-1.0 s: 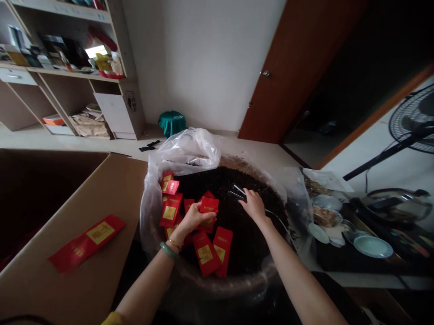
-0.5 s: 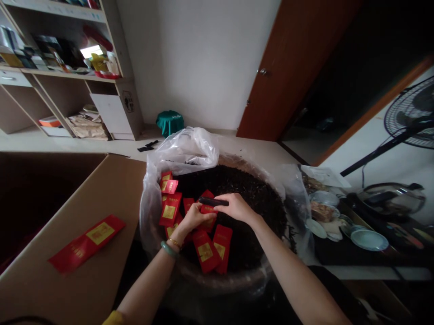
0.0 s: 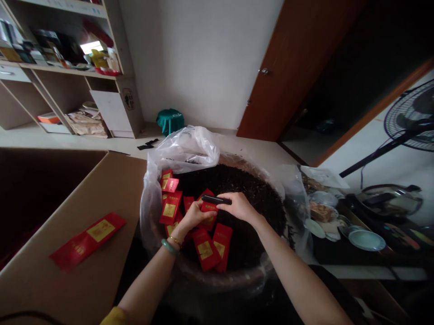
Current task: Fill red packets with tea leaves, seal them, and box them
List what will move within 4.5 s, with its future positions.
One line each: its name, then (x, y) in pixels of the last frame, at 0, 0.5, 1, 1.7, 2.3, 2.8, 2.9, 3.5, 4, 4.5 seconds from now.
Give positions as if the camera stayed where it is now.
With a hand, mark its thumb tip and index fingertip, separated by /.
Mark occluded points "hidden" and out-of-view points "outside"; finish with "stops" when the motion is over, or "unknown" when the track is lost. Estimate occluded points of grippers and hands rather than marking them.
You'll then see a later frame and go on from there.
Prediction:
black handheld heat sealer with white cord: (220, 200) (219, 200) (231, 192) (235, 201) stops
red packet with gold label: (209, 212) (208, 212) (206, 211) (205, 215) (197, 184) stops
red packet with gold label: (222, 246) (222, 246) (222, 246) (222, 246) (222, 246) (220, 246) (220, 246) (219, 230) (212, 214) (214, 208)
left hand: (217, 213)/(214, 211) (217, 213)/(214, 212) (213, 202)/(212, 201) (198, 193)/(203, 199) (193, 196)/(191, 187) (196, 199)/(200, 194) (197, 199)/(200, 194) (218, 215)/(219, 208) (213, 206)/(210, 214) (212, 208)/(213, 211)
right hand: (219, 206)/(214, 197) (217, 206)/(214, 199) (232, 198)/(233, 188) (211, 195)/(210, 198) (214, 235)/(213, 228) (222, 241)/(221, 231) (222, 242)/(220, 231) (230, 221)/(227, 220) (221, 204)/(219, 193) (219, 205)/(219, 207)

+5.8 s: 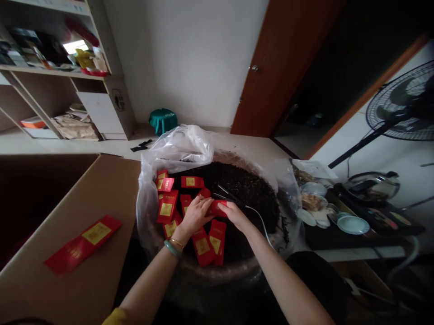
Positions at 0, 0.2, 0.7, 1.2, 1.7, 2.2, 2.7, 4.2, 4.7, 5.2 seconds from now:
red packet with gold label: (216, 209) (214, 207) (213, 209) (211, 206) (207, 202) (205, 200) stops
left hand: (214, 216)/(215, 199) (212, 214)/(215, 198) (213, 214)/(213, 198) (210, 213)/(211, 199) (207, 207)/(206, 196) (206, 205)/(204, 194) (205, 205)/(204, 194) (205, 202)/(200, 191) stops
right hand: (216, 202)/(211, 205) (215, 200)/(209, 205) (210, 199)/(203, 203) (219, 191)/(206, 205) (217, 221)/(217, 202) (209, 220)/(206, 210) (220, 195)/(218, 190) (210, 221)/(206, 213) (220, 193)/(217, 190) (216, 188)/(213, 185)

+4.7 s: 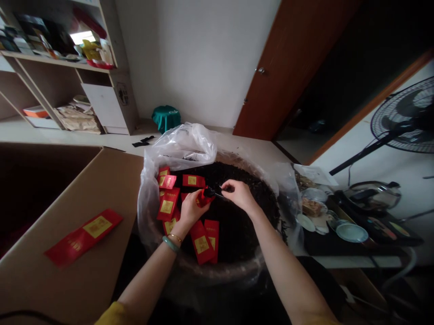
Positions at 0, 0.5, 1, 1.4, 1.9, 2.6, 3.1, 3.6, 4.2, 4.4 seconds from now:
red packet with gold label: (204, 198) (204, 198) (204, 199) (204, 199) (211, 203) (212, 217) (210, 209) stops
left hand: (206, 203)/(203, 191) (205, 203)/(202, 191) (208, 204)/(202, 190) (208, 205)/(204, 190) (211, 207)/(212, 192) (213, 217)/(210, 217) (214, 211)/(212, 197) (215, 212)/(205, 184) (213, 203)/(210, 203) (211, 201)/(206, 202)
right hand: (222, 193)/(219, 190) (218, 188)/(215, 185) (215, 191)/(212, 191) (210, 205)/(208, 200) (218, 198)/(215, 201) (221, 217)/(223, 217) (217, 207)/(214, 208) (215, 206)/(213, 208) (218, 203)/(213, 196) (217, 200)/(219, 189)

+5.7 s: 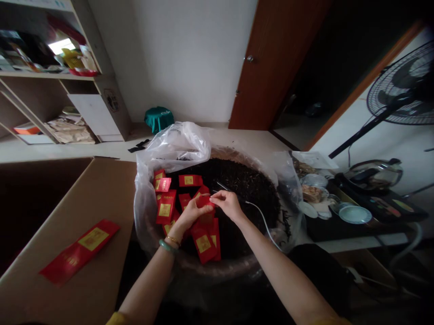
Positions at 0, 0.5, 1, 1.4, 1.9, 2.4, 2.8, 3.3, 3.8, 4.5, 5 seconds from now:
black handheld heat sealer with white cord: (224, 189) (225, 191) (221, 188) (212, 200) (214, 202) (213, 203) (213, 202) (222, 190) (225, 190) (228, 196) (228, 196)
red packet with gold label: (205, 206) (205, 208) (205, 211) (205, 212) (205, 214) (205, 214) (205, 214) (204, 211) (206, 208) (193, 183) (190, 185)
left hand: (213, 207)/(211, 198) (214, 209)/(213, 205) (214, 210)/(212, 208) (214, 211)/(213, 209) (214, 212)/(213, 207) (215, 212)/(213, 208) (215, 211)/(212, 208) (210, 203)/(209, 203) (206, 196)/(205, 205) (178, 193)/(177, 186) (188, 193)/(188, 189)
right hand: (209, 199)/(210, 200) (228, 199)/(227, 187) (228, 196)/(224, 187) (221, 204)/(215, 197) (222, 207)/(216, 198) (222, 206)/(216, 198) (221, 205)/(215, 198) (228, 198)/(225, 189) (218, 195)/(217, 190) (206, 185)/(207, 181) (201, 245)/(203, 228)

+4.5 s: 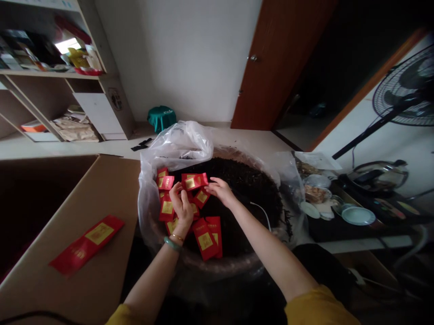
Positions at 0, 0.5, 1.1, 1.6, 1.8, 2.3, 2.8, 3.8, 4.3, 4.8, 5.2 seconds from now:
black handheld heat sealer with white cord: (237, 196) (237, 196) (237, 196) (237, 196) (237, 196) (237, 196) (237, 196) (237, 196) (237, 196) (240, 181) (236, 177)
red packet with gold label: (205, 240) (204, 240) (211, 227) (210, 222) (209, 220) (214, 213) (215, 207) (216, 206) (211, 201) (209, 197) (208, 195)
left hand: (182, 190)/(180, 184) (191, 191)/(191, 187) (200, 192)/(198, 188) (214, 209)/(214, 197) (213, 208)/(213, 197) (217, 210)/(216, 205) (210, 199)/(211, 197) (215, 213)/(217, 196) (210, 208)/(211, 195) (208, 204)/(207, 191) (207, 203)/(206, 191)
right hand: (209, 183)/(210, 179) (203, 242)/(205, 225) (214, 219)/(214, 213) (218, 210)/(214, 199) (219, 208)/(213, 201) (223, 205)/(224, 208) (219, 203)/(218, 202) (217, 198)/(210, 203) (231, 189)/(219, 198) (222, 200)/(222, 183) (211, 197)/(209, 186)

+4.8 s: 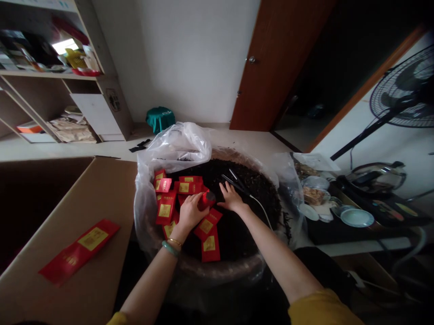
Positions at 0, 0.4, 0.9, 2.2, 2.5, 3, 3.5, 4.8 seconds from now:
right hand: (220, 202)/(220, 185) (209, 199)/(207, 188) (207, 190)/(205, 188) (226, 201)/(221, 197) (219, 196)/(212, 193) (210, 194)/(203, 189) (228, 224)/(214, 204) (218, 197)/(210, 190)

